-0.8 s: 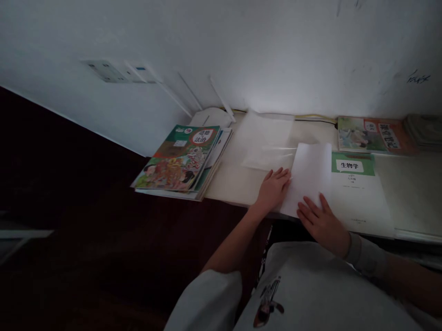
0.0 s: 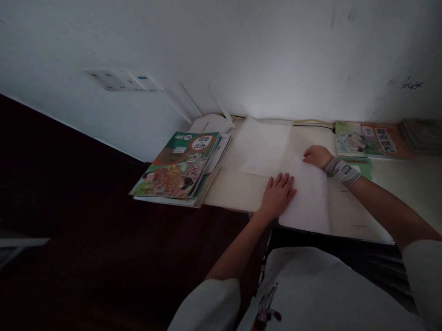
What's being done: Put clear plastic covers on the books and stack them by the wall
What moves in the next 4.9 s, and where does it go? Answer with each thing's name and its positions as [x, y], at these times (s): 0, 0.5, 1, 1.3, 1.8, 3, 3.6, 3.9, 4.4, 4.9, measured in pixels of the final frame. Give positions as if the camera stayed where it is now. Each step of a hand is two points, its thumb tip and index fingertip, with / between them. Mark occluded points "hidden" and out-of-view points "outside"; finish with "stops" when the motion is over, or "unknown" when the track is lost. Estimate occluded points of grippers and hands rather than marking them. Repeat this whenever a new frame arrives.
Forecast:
clear plastic book cover: [273, 186] [273, 183] [272, 188] [273, 186] [271, 186] [279, 185] [285, 182] [286, 185] [281, 186] [275, 192]
left hand: [295, 191]/[293, 179] [295, 189]/[290, 175] [291, 193]/[289, 179] [286, 185]/[289, 182] [290, 193]/[289, 179] [270, 206]/[281, 194] [263, 203]/[280, 195] [274, 203]/[284, 191] [275, 218]/[284, 224] [288, 220]/[278, 207]
right hand: [305, 160]/[304, 158] [305, 167]/[302, 168] [307, 163]/[303, 165] [312, 166]/[303, 166] [306, 156]/[301, 153] [307, 153]/[304, 153] [311, 152]/[307, 151] [306, 154]/[301, 152] [304, 154]/[302, 151] [291, 166]/[290, 151]

